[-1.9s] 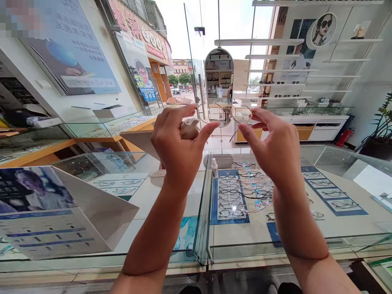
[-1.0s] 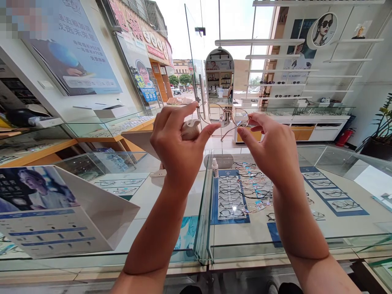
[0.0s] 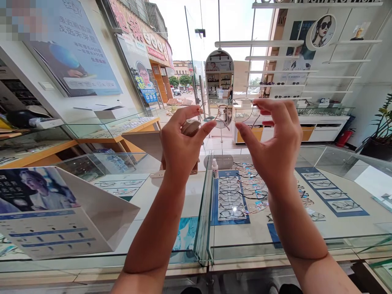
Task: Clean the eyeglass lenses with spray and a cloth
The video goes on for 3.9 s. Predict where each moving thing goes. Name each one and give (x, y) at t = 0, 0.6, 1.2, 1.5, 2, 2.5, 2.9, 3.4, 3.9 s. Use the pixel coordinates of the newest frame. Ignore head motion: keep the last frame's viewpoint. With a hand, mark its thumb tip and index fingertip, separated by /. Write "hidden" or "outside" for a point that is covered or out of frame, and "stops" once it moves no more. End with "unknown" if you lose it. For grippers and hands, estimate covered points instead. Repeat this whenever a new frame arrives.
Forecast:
thin metal-frame eyeglasses: (228, 110) (225, 108) (221, 107) (220, 107) (222, 108) (224, 109) (223, 112) (224, 112) (221, 111)
beige cleaning cloth: (190, 128) (187, 129) (188, 134) (187, 134) (186, 132) (188, 131) (185, 131) (186, 131) (212, 163)
left hand: (213, 122)/(204, 106) (212, 121)/(203, 96) (211, 123)/(185, 98) (210, 121)/(185, 98) (209, 121)/(191, 92) (206, 127)/(191, 102) (207, 119)/(185, 95) (214, 121)/(190, 104) (215, 109)/(220, 124)
right hand: (240, 125)/(241, 99) (245, 120)/(246, 98) (252, 114)/(244, 95) (250, 112)/(244, 94) (260, 106)/(246, 98) (259, 108)/(249, 103) (257, 109)/(251, 108) (256, 110)/(247, 107) (229, 127)/(225, 120)

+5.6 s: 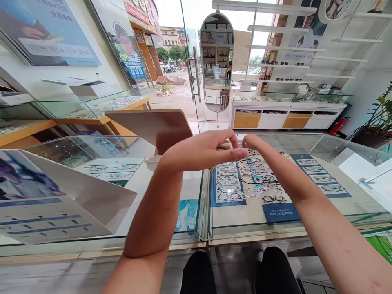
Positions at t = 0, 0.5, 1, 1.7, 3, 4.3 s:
beige cleaning cloth: (202, 155) (211, 175) (216, 186) stops
wooden drawer with glass panel: (101, 255) (101, 255) (101, 255) (137, 250) (139, 277) outside
dark-frame eyeglasses with tags: hidden hidden hidden hidden (352, 249) (289, 174)
left hand: (254, 159)/(235, 154) (225, 173)/(227, 169) (239, 251)/(238, 241) (173, 241)/(175, 245) outside outside
right hand: (245, 147)/(243, 148) outside unknown

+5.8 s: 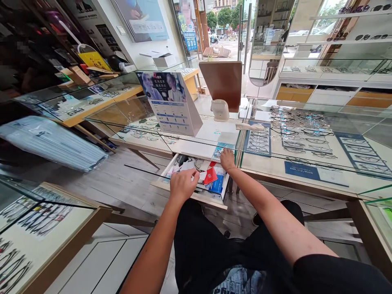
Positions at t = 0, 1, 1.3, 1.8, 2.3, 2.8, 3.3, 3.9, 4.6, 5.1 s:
wooden drawer with glass panel: (195, 181) (207, 175) stops
bunch of eyeglasses with blue tags: hidden hidden hidden hidden hidden (309, 131) (309, 131) (309, 128) (302, 139) (246, 181)
left hand: (197, 172)/(197, 177) (224, 156)/(223, 155) (227, 157)/(222, 155) (223, 158)/(220, 158) (222, 155)/(223, 153) (223, 153)/(223, 153) (267, 178)/(264, 178) (314, 129)/(311, 129) (308, 131)/(305, 133) (236, 178)/(238, 182)
right hand: (223, 157)/(221, 155) (310, 149)/(311, 154) (311, 149)/(311, 154) (311, 149)/(311, 154) (310, 149)/(311, 154) (310, 149)/(311, 154) (310, 147)/(311, 148) (329, 148)/(331, 147) (328, 148)/(328, 150) (330, 149)/(331, 151)

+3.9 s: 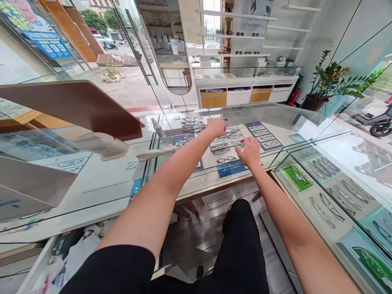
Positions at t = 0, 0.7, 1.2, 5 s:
bunch of eyeglasses with blue tags: (220, 132) (216, 147) (168, 228) hidden
left hand: (224, 133)/(223, 133) (216, 138)/(216, 140) (148, 238)/(155, 240) unknown

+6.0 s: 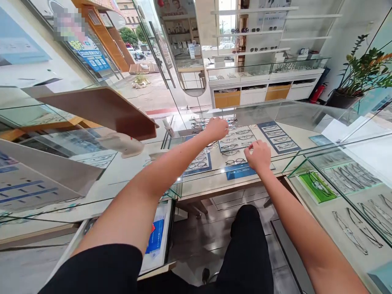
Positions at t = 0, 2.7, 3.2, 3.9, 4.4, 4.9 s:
bunch of thin-rimmed eyeglasses: (225, 128) hidden hidden (158, 177) (156, 176) (142, 177)

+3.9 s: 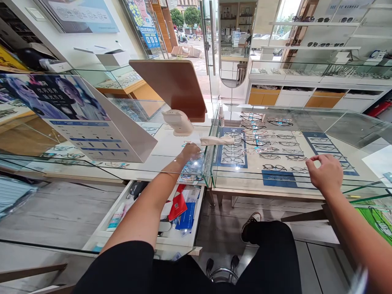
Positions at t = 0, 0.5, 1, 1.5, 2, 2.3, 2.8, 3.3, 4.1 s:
dark-rimmed eyeglasses with blue labels: (280, 123) (280, 123) (280, 123) (280, 123) (278, 120) (279, 118) (266, 142) (183, 189) hidden
left hand: (197, 156)/(196, 156) (196, 153)/(196, 151) (205, 222)/(184, 220) (279, 123)/(275, 127) (273, 126)/(271, 126) (274, 124)/(273, 124) (248, 148)/(258, 150) (172, 191)/(184, 189) unknown
right hand: (308, 159)/(309, 163) (308, 159)/(309, 162) (305, 158)/(306, 161) (303, 158)/(302, 161) (302, 159)/(301, 161) (303, 158)/(301, 161) (306, 159)/(304, 161) (307, 157)/(308, 160) (311, 160)/(312, 164)

